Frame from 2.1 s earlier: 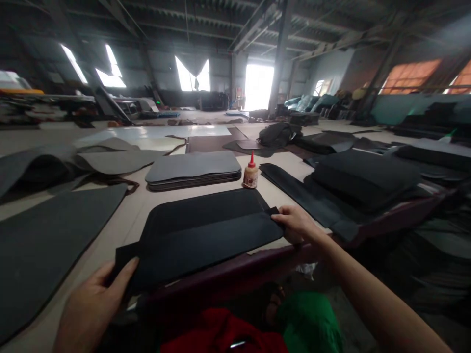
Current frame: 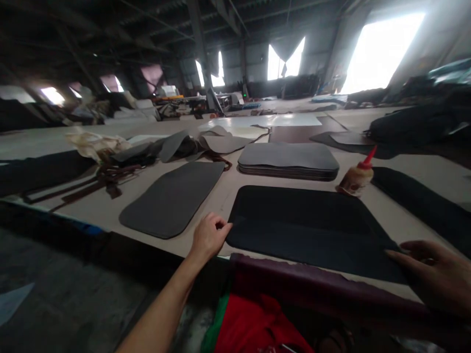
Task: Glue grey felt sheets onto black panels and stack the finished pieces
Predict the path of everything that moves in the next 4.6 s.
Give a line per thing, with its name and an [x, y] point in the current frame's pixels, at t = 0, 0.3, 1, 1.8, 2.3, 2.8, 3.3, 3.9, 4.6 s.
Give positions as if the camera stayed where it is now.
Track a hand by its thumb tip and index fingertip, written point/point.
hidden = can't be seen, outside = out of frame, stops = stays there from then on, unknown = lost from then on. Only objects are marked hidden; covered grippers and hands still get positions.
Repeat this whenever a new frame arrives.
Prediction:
glue bottle with red nozzle: [357, 177] [357, 177] [357, 177] [357, 177] [357, 177] [361, 167] [304, 217] [256, 225] [256, 221]
left hand: [229, 224]/[225, 231] [228, 225]/[224, 232] [223, 223]/[223, 215] [247, 253]/[249, 234] [230, 249]/[238, 236] [230, 249]/[238, 239] [232, 241]/[225, 215] [234, 243]/[228, 213] [234, 243]/[231, 214]
right hand: [388, 249]/[401, 251] [388, 249]/[402, 251] [404, 246]/[407, 250] [366, 277]/[379, 252] [354, 185]/[377, 179] [349, 177]/[361, 175] [307, 222]/[309, 208] [261, 227]/[260, 219] [257, 226]/[258, 216]

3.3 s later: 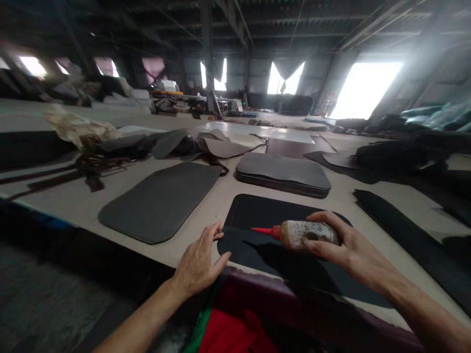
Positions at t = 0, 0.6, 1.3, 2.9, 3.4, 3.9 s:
glue bottle with red nozzle: [303, 234] [255, 237] [255, 234] [401, 270] outside [446, 257]
left hand: [225, 252]/[222, 223] [227, 254]/[225, 221] [228, 254]/[228, 223] [232, 252]/[229, 225] [231, 253]/[228, 228] [229, 254]/[229, 229]
right hand: [308, 240]/[308, 225] [261, 241]/[260, 231] [257, 240]/[259, 229] [407, 272]/[407, 265] outside [467, 258]/[445, 256]

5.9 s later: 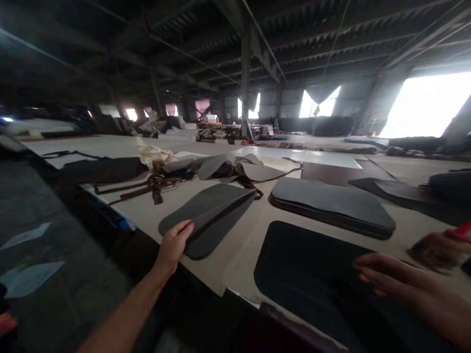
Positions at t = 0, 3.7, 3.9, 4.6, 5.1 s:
grey felt sheet: [212, 208] [371, 294] [361, 297] [366, 296] [381, 294]
left hand: [195, 223]/[195, 222] [267, 264]/[263, 263] [262, 267]/[260, 261] [257, 271]/[262, 258] [307, 269]/[309, 264]
right hand: [370, 278]/[368, 262] outside [469, 336]/outside [470, 337]/outside [421, 320]/[418, 305]

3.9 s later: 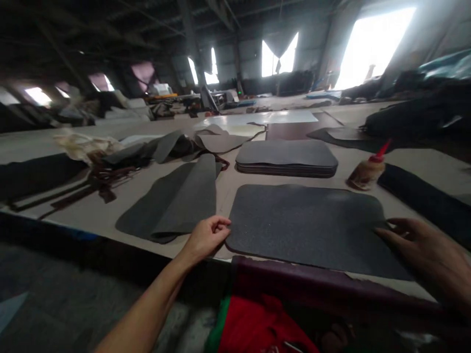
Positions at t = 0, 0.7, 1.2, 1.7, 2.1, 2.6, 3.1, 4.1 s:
grey felt sheet: [305, 227] [309, 225] [314, 221] stops
left hand: [230, 231]/[230, 225] [228, 235]/[232, 222] [268, 219]/[271, 215] [272, 224]/[267, 205] [271, 223]/[268, 205] [271, 224]/[263, 204] [271, 223]/[262, 203] [307, 210]/[300, 194]
right hand: [378, 228]/[388, 226] [378, 229]/[389, 226] [350, 228]/[349, 219] [333, 236]/[349, 218] [333, 217]/[346, 204] [311, 206]/[324, 191] [303, 201]/[313, 189] [315, 211]/[326, 199]

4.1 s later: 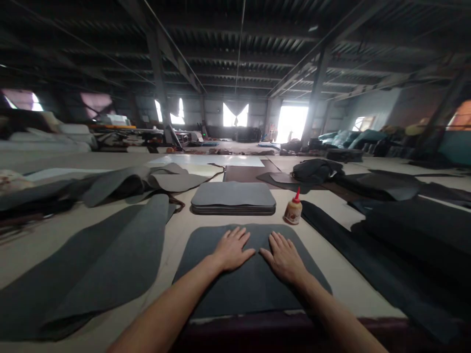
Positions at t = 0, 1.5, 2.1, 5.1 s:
black rounded panel: hidden [254, 280] [237, 158] hidden
grey felt sheet: [252, 270] [247, 253] [237, 139] [233, 194]
black rounded panel: [427, 226] [427, 226] hidden outside
left hand: [254, 250]/[249, 234] [172, 277]/[187, 279] [185, 147]/[188, 144] unknown

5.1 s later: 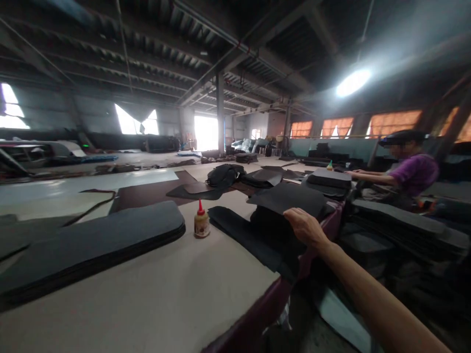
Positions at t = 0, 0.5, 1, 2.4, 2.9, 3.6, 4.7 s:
glue bottle with red nozzle: [201, 223] [201, 223] [201, 223] [201, 223] [202, 222] [125, 317] outside
black rounded panel: [288, 199] [222, 301] [173, 336] [124, 342] stops
right hand: [288, 218]/[283, 219] outside [204, 312]/[203, 295] [201, 235]/[216, 221] [196, 230]/[205, 225] [130, 306]/[140, 294] outside

